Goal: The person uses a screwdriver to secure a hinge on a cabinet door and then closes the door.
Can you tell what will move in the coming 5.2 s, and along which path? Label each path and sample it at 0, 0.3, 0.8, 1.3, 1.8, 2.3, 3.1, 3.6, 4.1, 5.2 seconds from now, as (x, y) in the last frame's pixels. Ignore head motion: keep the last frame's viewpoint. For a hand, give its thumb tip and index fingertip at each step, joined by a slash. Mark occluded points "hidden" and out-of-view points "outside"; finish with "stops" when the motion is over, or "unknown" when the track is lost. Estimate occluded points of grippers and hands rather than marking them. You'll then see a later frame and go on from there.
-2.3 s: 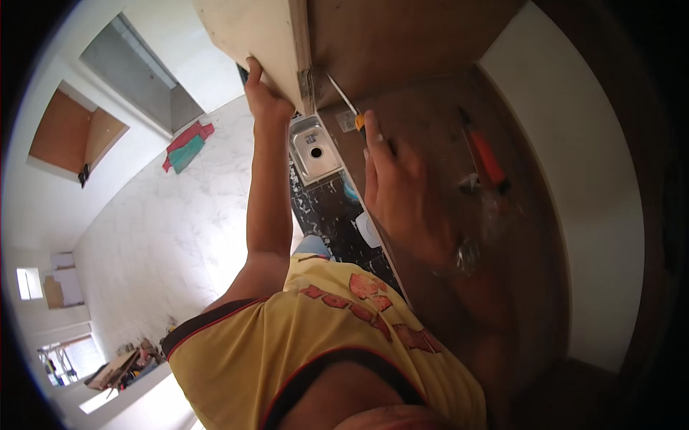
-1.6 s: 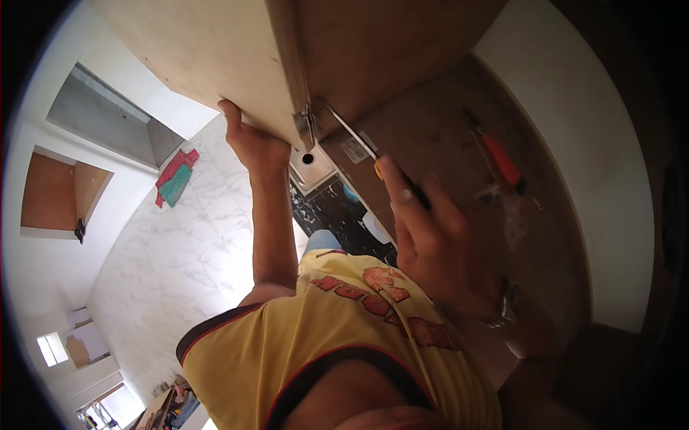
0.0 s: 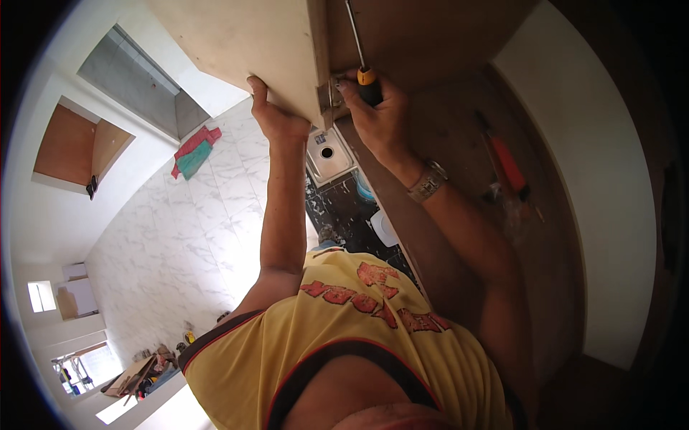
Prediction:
yellow and black screwdriver: (365, 74) (365, 71) (364, 76) (363, 75) (361, 69) (364, 60) (434, 118) (411, 153) (403, 147) (399, 146)
light plywood cabinet door: (248, 45) (250, 44) (255, 42) (254, 44) (253, 41) (261, 40) (258, 35) (267, 36) (278, 50) (289, 53)
left hand: (248, 79)/(273, 59) (250, 77)/(272, 57) (255, 76)/(280, 57) (254, 74)/(280, 56) (252, 72)/(282, 53) (298, 92)/(283, 76) (342, 90)/(282, 79) (342, 89)/(284, 78) (350, 90)/(286, 77) (356, 86)/(293, 74)
right hand: (336, 85)/(343, 81) (345, 82)/(351, 78) (341, 86)/(347, 74) (336, 87)/(344, 80) (337, 85)/(346, 79) (331, 76)/(346, 75) (422, 142)/(436, 128) (429, 187)/(430, 153) (421, 180)/(420, 147) (409, 185)/(405, 150)

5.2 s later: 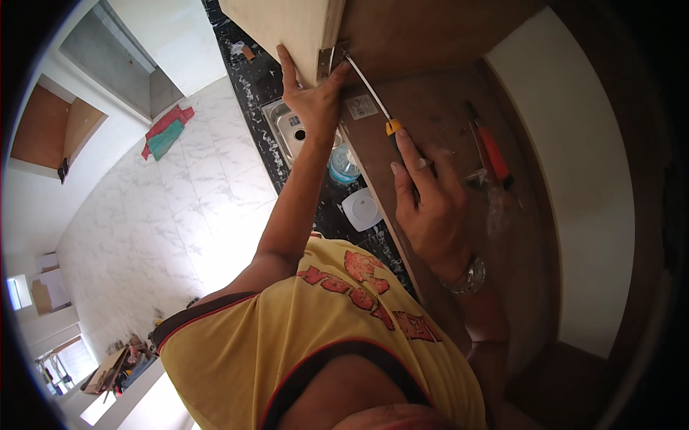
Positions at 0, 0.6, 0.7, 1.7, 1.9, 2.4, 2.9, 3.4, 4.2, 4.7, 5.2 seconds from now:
yellow and black screwdriver: (394, 127) (380, 131) (379, 133) (388, 138) (386, 131) (382, 130) (385, 129) (388, 128) (381, 131) (383, 127) (388, 124)
light plywood cabinet door: (285, 26) outside outside (287, 11) (282, 6) (283, 6) (285, 7) outside (276, 0) (288, 12) (288, 20)
left hand: (350, 65)/(284, 48) (330, 68)/(274, 49) (331, 69)/(276, 50) (347, 72)/(283, 53) (346, 70)/(284, 51) (348, 71)/(285, 51) (349, 72)/(287, 52) (348, 69)/(286, 50) (345, 69)/(282, 49) (353, 68)/(287, 47) (354, 70)/(286, 46)
right hand: (400, 166)/(401, 131) (380, 170)/(394, 135) (382, 172)/(391, 142) (392, 171)/(403, 144) (392, 174)/(394, 155) (394, 175)/(397, 142) (391, 173)/(402, 129) (396, 168)/(395, 143) (395, 173)/(398, 141) (394, 168)/(403, 124) (397, 173)/(396, 132)

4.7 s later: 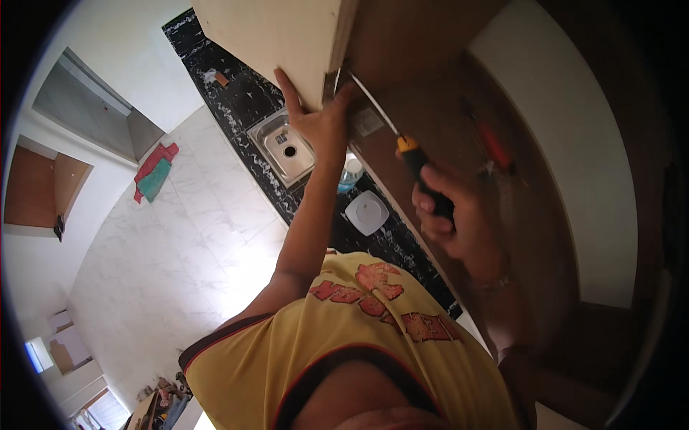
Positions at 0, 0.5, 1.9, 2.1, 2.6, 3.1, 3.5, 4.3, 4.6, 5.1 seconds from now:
light plywood cabinet door: (278, 39) (280, 47) (256, 36) (267, 44) (256, 40) (271, 35) (259, 38) (273, 47) (278, 51) (283, 50)
left hand: (355, 87)/(281, 74) (356, 89)/(280, 73) (341, 109)/(272, 80) (343, 106)/(275, 76) (349, 93)/(269, 80) (350, 86)/(267, 74) (347, 88)/(267, 79) (349, 89)/(271, 76) stops
right hand: (422, 182)/(424, 140) (426, 186)/(417, 147) (430, 182)/(430, 141) (425, 176)/(420, 142) (422, 182)/(421, 138) (430, 177)/(431, 133) (424, 188)/(421, 143) (420, 185)/(416, 150) (433, 171)/(412, 151) (428, 172)/(422, 136)

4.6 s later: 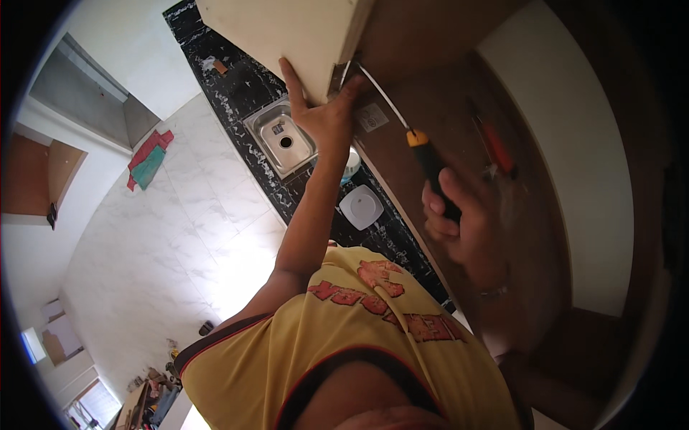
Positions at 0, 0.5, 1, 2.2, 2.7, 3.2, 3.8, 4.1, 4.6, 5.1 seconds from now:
yellow and black screwdriver: (417, 139) (413, 136) (414, 140) (416, 134) (415, 143) (422, 132) (422, 121) (419, 145) (421, 125) (418, 152)
light plywood cabinet door: (286, 37) (291, 36) (289, 26) (279, 16) (291, 31) (289, 21) (290, 25) (311, 19) (299, 18) (323, 22)
right hand: (445, 170)/(423, 148) (443, 172)/(438, 134) (442, 177)/(434, 138) (437, 181)/(425, 137) (444, 169)/(420, 147) (440, 181)/(430, 127) (438, 179)/(438, 124) (440, 174)/(427, 145) (440, 171)/(424, 118) (439, 172)/(421, 144)

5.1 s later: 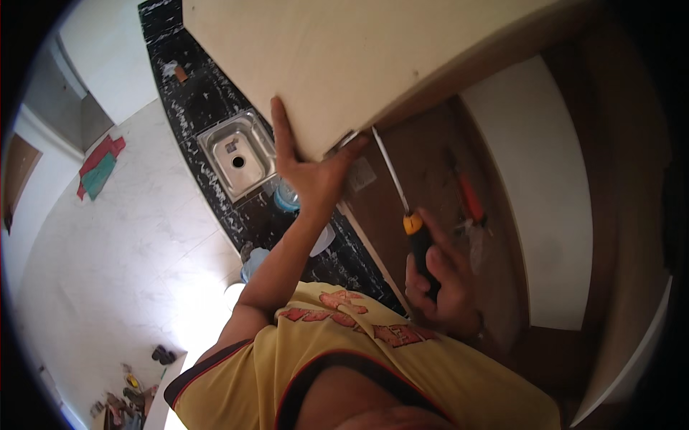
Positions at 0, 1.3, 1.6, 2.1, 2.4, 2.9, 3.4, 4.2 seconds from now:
yellow and black screwdriver: (412, 224) (430, 218) (430, 215) (434, 235) (420, 193) (430, 259) (606, 318) hidden
light plywood cabinet door: (328, 59) (295, 61) (295, 61) (295, 61) (295, 61) (295, 61) (295, 61) hidden
left hand: (364, 142)/(274, 100) (433, 132)/(451, 155) (395, 120)/(429, 145) (444, 131)/(464, 162) (428, 131)/(440, 137) (334, 146)/(259, 118) unknown
right hand: (434, 249)/(413, 212) (444, 241)/(429, 222) (439, 250)/(439, 215) (443, 262)/(437, 236) (444, 227)/(422, 204) (442, 284)/(431, 255) (562, 332)/(600, 308) unknown

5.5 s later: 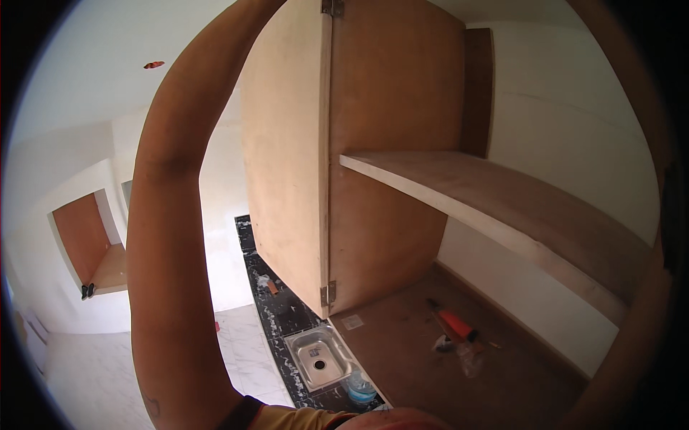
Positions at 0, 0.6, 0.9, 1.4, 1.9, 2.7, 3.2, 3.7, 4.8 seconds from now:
light plywood cabinet door: (284, 150) (293, 160) (297, 173) (282, 149) (282, 149) (285, 156) (288, 157) (288, 158) (290, 164)
left hand: outside outside outside (393, 177)/(403, 149) (393, 192)/(403, 169) outside outside outside outside

